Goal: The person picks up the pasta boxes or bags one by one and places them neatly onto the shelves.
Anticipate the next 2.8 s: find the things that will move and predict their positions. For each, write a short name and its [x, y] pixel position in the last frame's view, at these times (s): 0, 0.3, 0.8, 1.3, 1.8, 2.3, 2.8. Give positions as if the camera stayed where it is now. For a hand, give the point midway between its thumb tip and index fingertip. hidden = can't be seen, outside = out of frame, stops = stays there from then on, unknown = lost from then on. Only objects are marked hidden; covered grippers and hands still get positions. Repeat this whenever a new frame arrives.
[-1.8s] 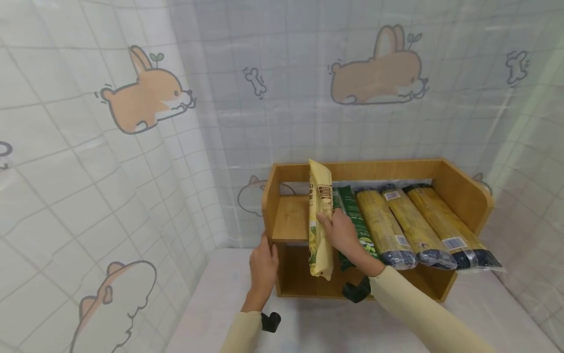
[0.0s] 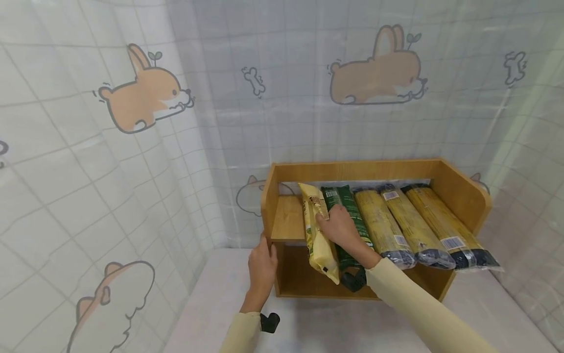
right hand: [316, 218] [314, 214] [300, 211] [297, 217] [299, 218] stops

